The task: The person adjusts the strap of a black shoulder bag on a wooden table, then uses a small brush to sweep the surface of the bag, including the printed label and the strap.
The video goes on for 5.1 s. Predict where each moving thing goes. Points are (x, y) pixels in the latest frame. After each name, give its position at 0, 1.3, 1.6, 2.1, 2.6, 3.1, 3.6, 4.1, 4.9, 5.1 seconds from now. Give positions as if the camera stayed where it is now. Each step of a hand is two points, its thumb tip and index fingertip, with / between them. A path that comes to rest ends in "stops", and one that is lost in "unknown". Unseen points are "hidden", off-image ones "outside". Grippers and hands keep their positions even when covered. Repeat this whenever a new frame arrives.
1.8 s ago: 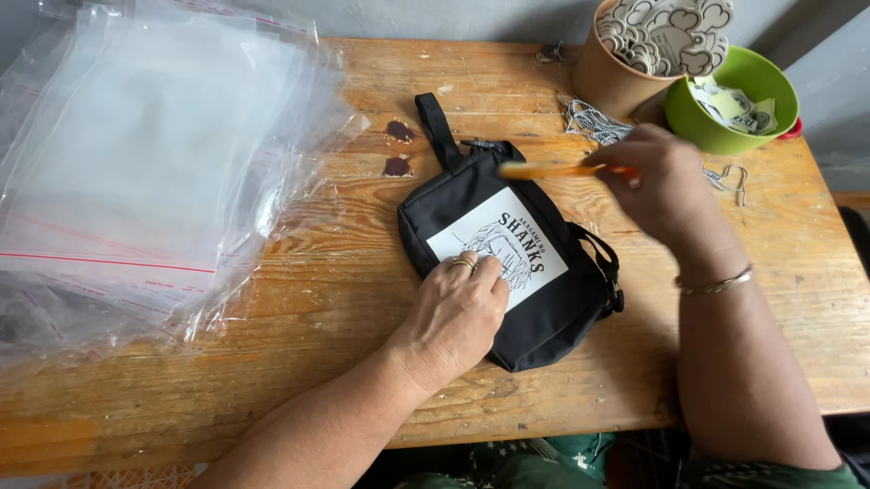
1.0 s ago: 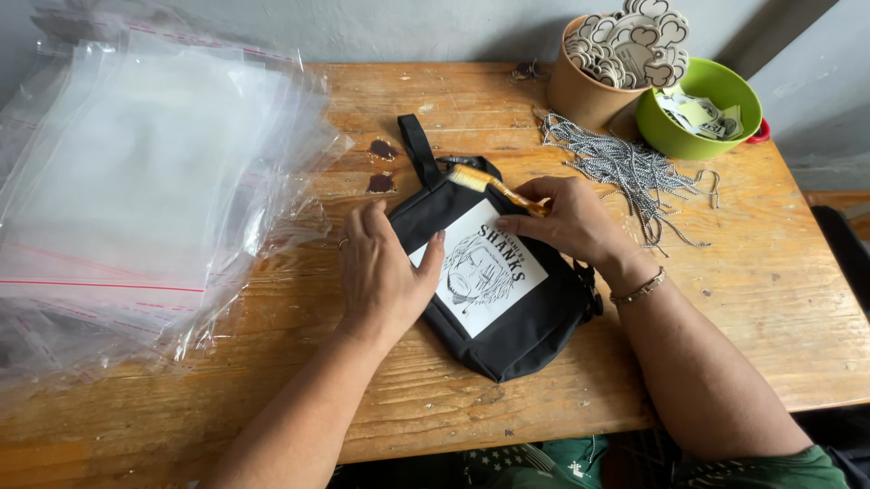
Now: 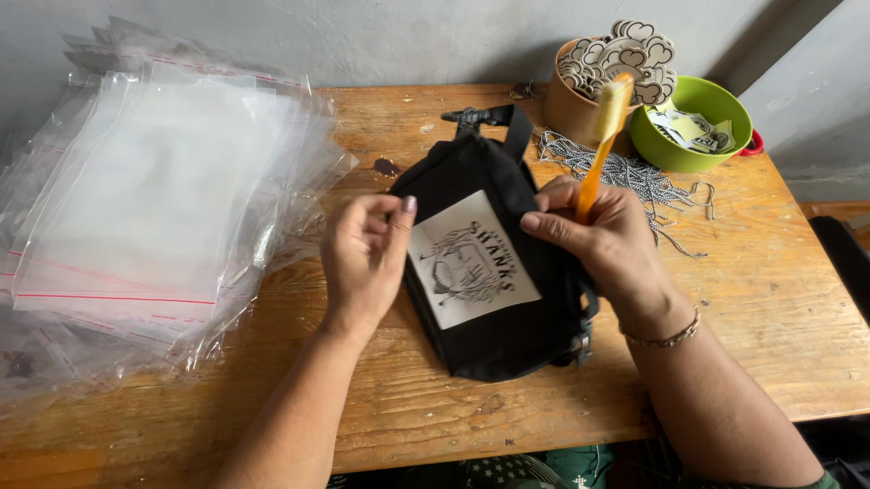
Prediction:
black bag with white printed label: (483, 258) (461, 299) (452, 297) (461, 281) (456, 258) (443, 254) (447, 255) (451, 255) (433, 249) (429, 246)
orange toothbrush: (602, 149) (512, 232) (478, 227) (473, 199) (495, 178) (497, 181) (451, 201) (481, 186) (529, 186) (496, 238)
left hand: (415, 207)/(401, 206) (438, 230)/(439, 220) (436, 239)/(435, 225) (430, 254)/(447, 211) (396, 165)/(422, 193) (401, 212)/(362, 161) (467, 267)/(457, 218) (470, 271)/(436, 218) (474, 272)/(408, 204) (475, 270)/(403, 204)
right hand: (519, 235)/(530, 224) (487, 248)/(492, 231) (479, 248)/(485, 224) (478, 235)/(491, 207) (485, 232)/(503, 199) (523, 205)/(518, 190) (477, 210)/(465, 201) (508, 195)/(499, 188) (551, 194)/(551, 183) (520, 244)/(510, 227)

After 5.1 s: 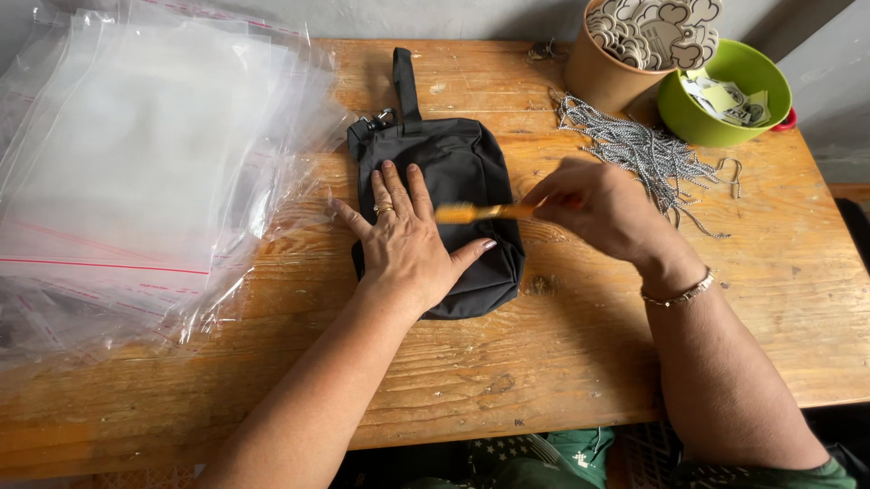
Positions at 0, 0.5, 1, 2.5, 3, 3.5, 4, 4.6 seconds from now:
black bag with white printed label: (438, 217) (435, 219) (434, 225) (423, 183) (425, 181) (439, 197) (441, 228) (418, 237)
orange toothbrush: (508, 211) (547, 163) (532, 242) (540, 220) (543, 200) (559, 179) (533, 210) (469, 186)
left hand: (487, 244)/(410, 170) (503, 266)/(407, 166) (492, 295)/(415, 165) (442, 205)/(382, 163) (443, 210)/(388, 163) (457, 237)/(413, 169) (422, 270)/(432, 184) (485, 273)/(432, 214)
right hand: (533, 218)/(524, 199) (572, 168)/(569, 157) (554, 239)/(544, 236) (566, 218)/(556, 213) (581, 197)/(565, 192) (586, 188)/(577, 174) (561, 208)/(554, 198) (499, 196)/(487, 185)

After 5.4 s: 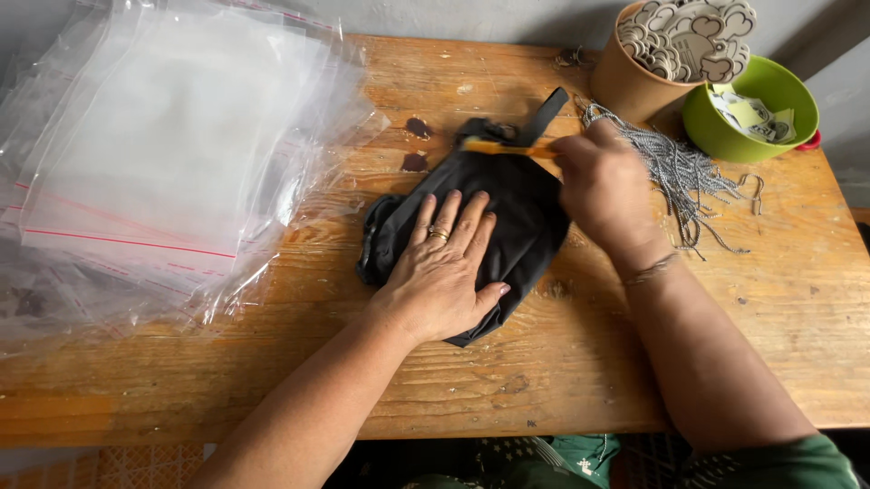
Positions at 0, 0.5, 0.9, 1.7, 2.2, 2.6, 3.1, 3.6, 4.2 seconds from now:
black bag with white printed label: (469, 238) (467, 238) (459, 249) (448, 243) (447, 243) (448, 244) (452, 239) (453, 239) (463, 244)
orange toothbrush: (523, 151) (518, 163) (523, 173) (564, 234) (535, 230) (521, 206) (600, 185) (595, 185) (548, 209)
left hand: (502, 293)/(488, 220) (503, 290)/(488, 219) (501, 265)/(473, 197) (483, 231)/(452, 182) (452, 251)/(449, 185) (473, 256)/(450, 188) (467, 248)/(449, 188) (487, 218)/(444, 185) (519, 275)/(466, 185)
right hand: (552, 166)/(545, 158) (549, 178)/(548, 166) (554, 185)/(552, 172) (592, 236)/(582, 231) (566, 232)/(552, 214) (543, 209)/(541, 204) (627, 188)/(627, 177) (620, 189)/(620, 182) (576, 212)/(570, 206)

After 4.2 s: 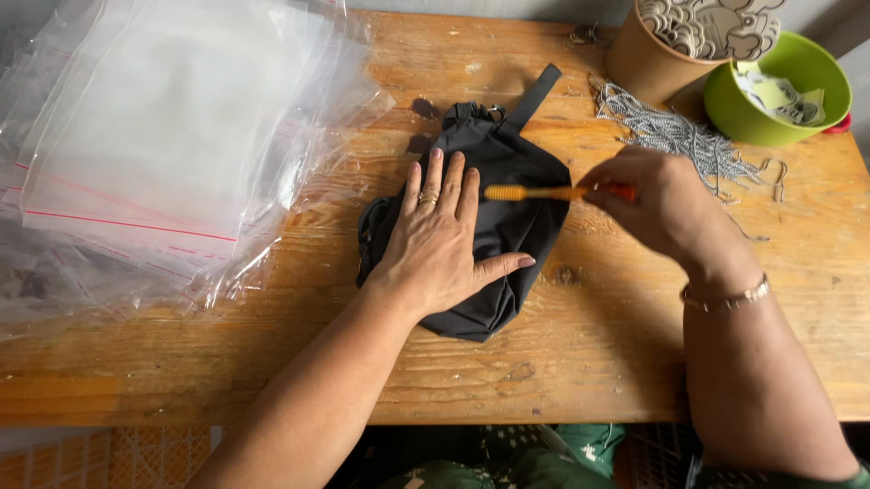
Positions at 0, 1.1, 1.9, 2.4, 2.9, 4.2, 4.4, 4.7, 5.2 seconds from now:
black bag with white printed label: (469, 228) (463, 215) (463, 216) (493, 222) (526, 247) (492, 158) (488, 165) (492, 170) (483, 177)
orange toothbrush: (559, 193) (470, 192) (479, 167) (629, 79) (515, 117) (586, 99) (483, 197) (598, 99) (503, 130)
left hand: (527, 261)/(473, 167) (560, 302)/(546, 231) (405, 180)/(381, 137) (433, 164)/(418, 122) (484, 171)/(465, 131) (530, 227)/(497, 202) (493, 218)/(403, 154) (492, 230)/(420, 161) (495, 236)/(418, 170)
right hand: (587, 196)/(581, 190) (527, 193)/(493, 191) (513, 170)/(510, 157) (586, 138)/(602, 104) (502, 175)/(505, 135) (612, 124)/(608, 121) (512, 196)/(497, 186) (615, 112)/(616, 102) (533, 146)/(525, 134)

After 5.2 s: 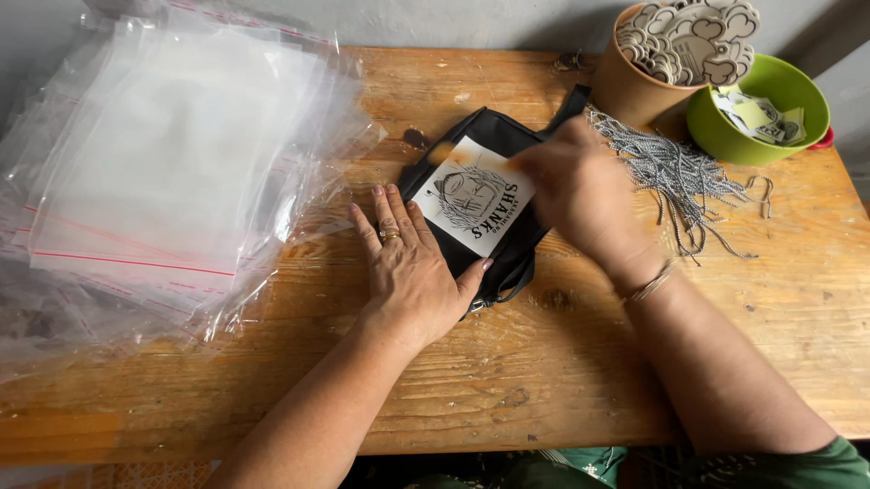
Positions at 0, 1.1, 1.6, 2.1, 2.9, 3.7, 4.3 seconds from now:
black bag with white printed label: (473, 204) (446, 209) (447, 207) (441, 200) (470, 216) (470, 240) (458, 237)
orange toothbrush: (489, 160) (574, 152) (531, 230) (573, 156) (513, 167) (565, 122) (558, 246)
left hand: (487, 262)/(410, 199) (492, 261)/(411, 206) (511, 277)/(409, 205) (508, 274)/(410, 205) (504, 283)/(499, 248) (502, 250)/(489, 225) (475, 221)/(454, 178)
right hand: (519, 175)/(511, 163) (597, 159)/(594, 144) (551, 225)/(543, 218) (593, 161)/(594, 152) (542, 173)/(538, 160) (590, 136)/(592, 126) (587, 238)/(573, 238)

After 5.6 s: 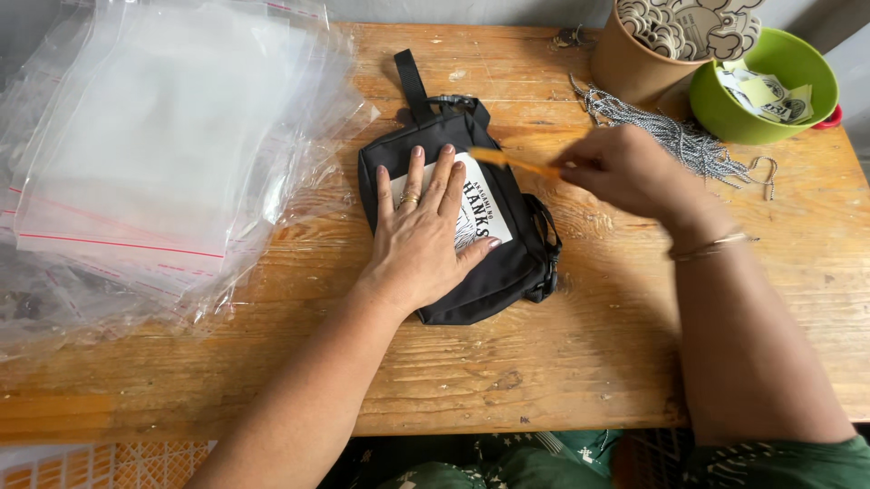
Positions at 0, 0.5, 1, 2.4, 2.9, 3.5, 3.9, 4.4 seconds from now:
black bag with white printed label: (453, 215) (447, 214) (445, 211) (504, 262) (528, 285) (519, 319) (518, 304) (524, 298)
orange toothbrush: (530, 166) (542, 184) (580, 259) (549, 133) (567, 137) (532, 204) (519, 198) (540, 193)
left hand: (496, 239)/(461, 162) (474, 225)/(454, 168) (455, 215)/(452, 162) (446, 212)/(428, 203) (486, 232)/(483, 234) (493, 254)/(477, 251) (495, 241)/(485, 225) (499, 235)/(491, 220)
right hand: (561, 174)/(553, 169) (569, 187)/(564, 186) (609, 247)/(586, 253) (546, 184)/(549, 161) (554, 190)/(534, 151) (553, 255)/(532, 229) (546, 232)/(546, 218) (568, 233)/(556, 208)

